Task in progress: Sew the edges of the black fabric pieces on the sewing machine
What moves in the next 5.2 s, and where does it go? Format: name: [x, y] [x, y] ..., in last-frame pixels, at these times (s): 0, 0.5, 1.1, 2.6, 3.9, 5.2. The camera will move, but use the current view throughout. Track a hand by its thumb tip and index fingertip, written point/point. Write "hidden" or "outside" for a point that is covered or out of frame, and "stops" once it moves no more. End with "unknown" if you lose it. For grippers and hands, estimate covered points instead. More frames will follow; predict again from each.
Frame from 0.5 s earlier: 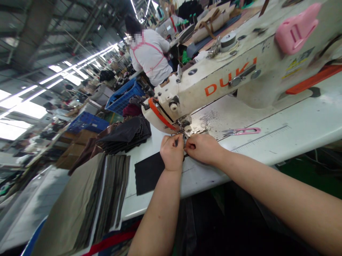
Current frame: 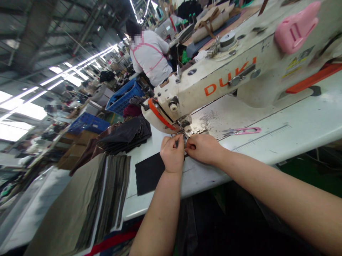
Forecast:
left hand: [181, 137]/[182, 137] [180, 137]/[181, 137] [180, 136]/[181, 137] [181, 135]/[182, 136] [196, 159]/[196, 152] [193, 170]/[192, 167]
right hand: [189, 148]/[190, 151] [188, 148]/[189, 151] [189, 148]/[189, 150] [186, 133]/[190, 133] [196, 156]/[198, 155] unknown

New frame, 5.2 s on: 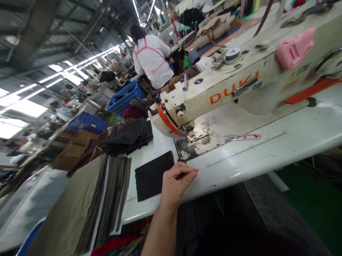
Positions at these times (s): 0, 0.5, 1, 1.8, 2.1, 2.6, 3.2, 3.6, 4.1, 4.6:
left hand: [196, 174]/[195, 171] [199, 176]/[199, 172] [198, 172]/[197, 172] [184, 142]/[182, 142] [185, 142]/[184, 142] [186, 144]/[184, 144] [194, 151]/[193, 151] [188, 145]/[185, 145] [184, 142]/[181, 144] [184, 141]/[181, 146]

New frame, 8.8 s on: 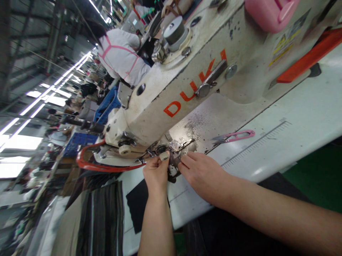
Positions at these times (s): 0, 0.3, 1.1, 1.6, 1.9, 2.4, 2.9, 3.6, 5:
right hand: [184, 172]/[182, 171] [184, 173]/[182, 171] [184, 173]/[182, 170] [184, 172]/[181, 170] [184, 173]/[182, 171] [184, 172]/[181, 170] [184, 173]/[182, 171] [184, 172]/[182, 171] [177, 147]/[179, 148]

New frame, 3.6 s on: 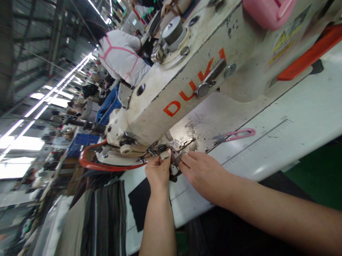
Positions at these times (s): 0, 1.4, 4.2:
left hand: [170, 152]/[168, 157] [170, 150]/[172, 151] [165, 154]/[163, 150]
right hand: [185, 171]/[183, 170] [178, 146]/[180, 148] [189, 121]/[196, 120]

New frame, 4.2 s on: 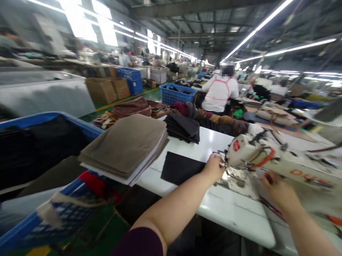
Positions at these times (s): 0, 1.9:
left hand: [222, 168]/[224, 164] [167, 169]/[169, 157]

